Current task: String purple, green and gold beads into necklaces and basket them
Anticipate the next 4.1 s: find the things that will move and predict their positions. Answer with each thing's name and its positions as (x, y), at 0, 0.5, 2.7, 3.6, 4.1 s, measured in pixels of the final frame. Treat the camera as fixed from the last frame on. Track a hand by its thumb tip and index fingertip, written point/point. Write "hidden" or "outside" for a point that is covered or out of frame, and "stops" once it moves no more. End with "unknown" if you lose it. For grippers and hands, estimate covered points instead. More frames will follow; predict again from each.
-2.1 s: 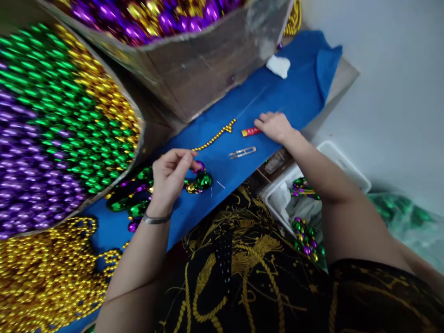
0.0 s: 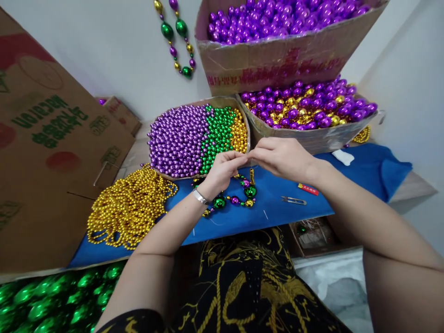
left hand: (250, 160)/(248, 162) (259, 165)/(257, 170) (274, 164)/(268, 165) (251, 165)/(260, 165) (249, 164)/(253, 163)
right hand: (255, 158)/(251, 160) (259, 156)/(261, 161) (173, 155)/(172, 149) (253, 161)/(246, 166) (259, 160)/(258, 164)

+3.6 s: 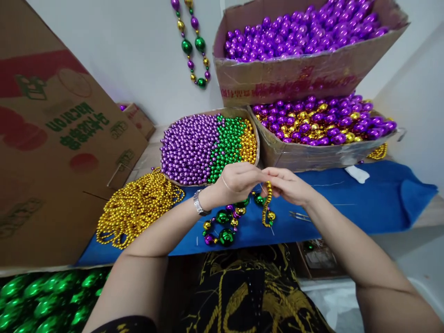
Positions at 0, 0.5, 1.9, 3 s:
purple, green and gold bead necklace: (237, 211) (235, 214) (233, 207) (225, 210)
left hand: (262, 182)/(271, 183) (260, 180)/(264, 179) (238, 180)/(236, 184) (222, 166)/(221, 171)
right hand: (264, 177)/(256, 181) (269, 176)/(267, 180) (271, 185)/(271, 190) (256, 185)/(254, 191)

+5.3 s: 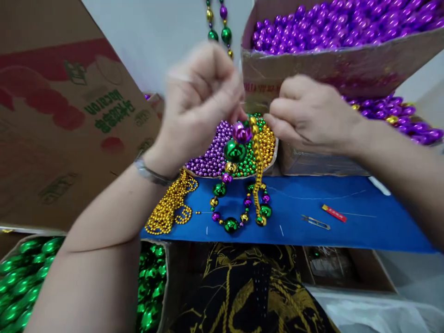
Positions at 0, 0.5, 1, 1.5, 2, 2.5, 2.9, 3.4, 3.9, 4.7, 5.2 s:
purple, green and gold bead necklace: (239, 180) (245, 197) (247, 200) (245, 201) (246, 201) (249, 202) (249, 201) (247, 203) (250, 204) (247, 197) (243, 203)
left hand: (254, 89)/(242, 100) (256, 135)/(252, 142) (262, 151)/(258, 157) (261, 177)/(256, 181) (266, 180)/(260, 182) (270, 181)/(263, 183) (267, 180)/(262, 182) (264, 176)/(260, 179) (262, 175)/(260, 178) (252, 181)/(250, 185) (255, 191)/(254, 195)
right hand: (263, 116)/(287, 126) (270, 167)/(279, 178) (267, 179)/(266, 176) (263, 181)/(261, 182) (267, 181)/(265, 180) (270, 184)/(267, 180) (271, 180)/(269, 178) (268, 182)/(267, 188) (262, 200)/(260, 186) (267, 215)/(261, 206) (258, 184)/(256, 186)

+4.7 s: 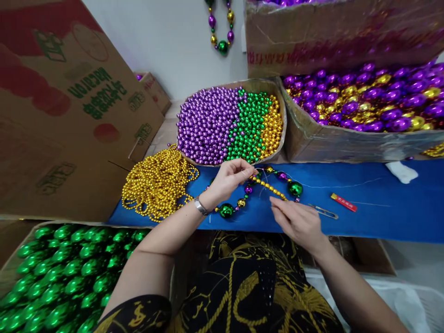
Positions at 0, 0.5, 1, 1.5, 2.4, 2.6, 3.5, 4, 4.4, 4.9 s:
purple, green and gold bead necklace: (251, 188) (247, 194) (245, 191) (245, 191) (245, 190) (245, 190) (245, 190) (242, 191) (244, 192) (244, 188)
left hand: (258, 170)/(255, 174) (260, 181)/(259, 186) (236, 168)/(238, 169) (246, 172)/(241, 160) (231, 174)/(237, 162) (241, 182)/(242, 179) (245, 175)/(245, 174) (244, 174)/(245, 175) (246, 187)/(247, 178) (237, 185)/(237, 194)
right hand: (274, 207)/(267, 197) (264, 173)/(262, 176) (260, 172)/(260, 175) (255, 179)/(254, 180) (253, 182)/(252, 185) (254, 182)/(253, 185) (253, 175)/(252, 177) (253, 181)/(253, 186) (259, 179)/(258, 183) (287, 167)/(283, 181)

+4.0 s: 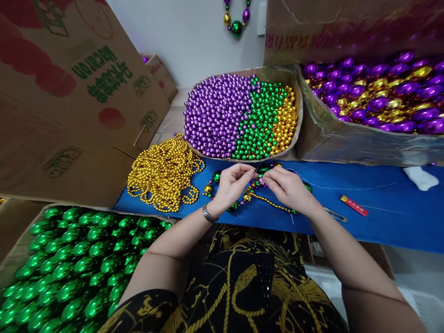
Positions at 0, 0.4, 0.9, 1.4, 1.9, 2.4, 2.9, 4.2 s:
purple, green and gold bead necklace: (253, 189) (254, 190) (255, 186) (256, 188) (258, 190) (258, 188) (259, 188) (272, 188)
left hand: (256, 171)/(256, 172) (258, 184)/(258, 175) (249, 182)/(248, 191) (249, 172)/(252, 180) (265, 175)/(268, 181) (260, 170)/(262, 173) (264, 172)/(266, 174) (260, 182)/(250, 185)
right hand: (264, 179)/(263, 183) (272, 177)/(270, 181) (303, 167)/(296, 180) (304, 168)/(300, 182) (269, 156)/(263, 155) (270, 182)/(269, 173) (261, 184)/(260, 182) (296, 177)/(297, 186)

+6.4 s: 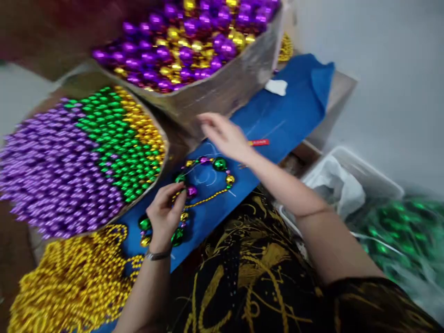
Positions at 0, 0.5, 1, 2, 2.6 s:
purple, green and gold bead necklace: (189, 196) (175, 201) (166, 204) (162, 204) (164, 208)
small metal thread snips: (247, 162) (245, 161) (180, 192) (221, 166) (221, 166)
red lighter: (259, 142) (259, 142) (259, 142) (248, 143) (184, 176)
left hand: (184, 194)/(182, 187) (179, 195)/(174, 182) (182, 199)/(174, 183) (168, 199)/(155, 177) (171, 205)/(168, 177)
right hand: (202, 127)/(196, 122) (244, 161)/(243, 161) (186, 192)/(190, 192) (250, 146)/(249, 143) (174, 184)/(188, 179)

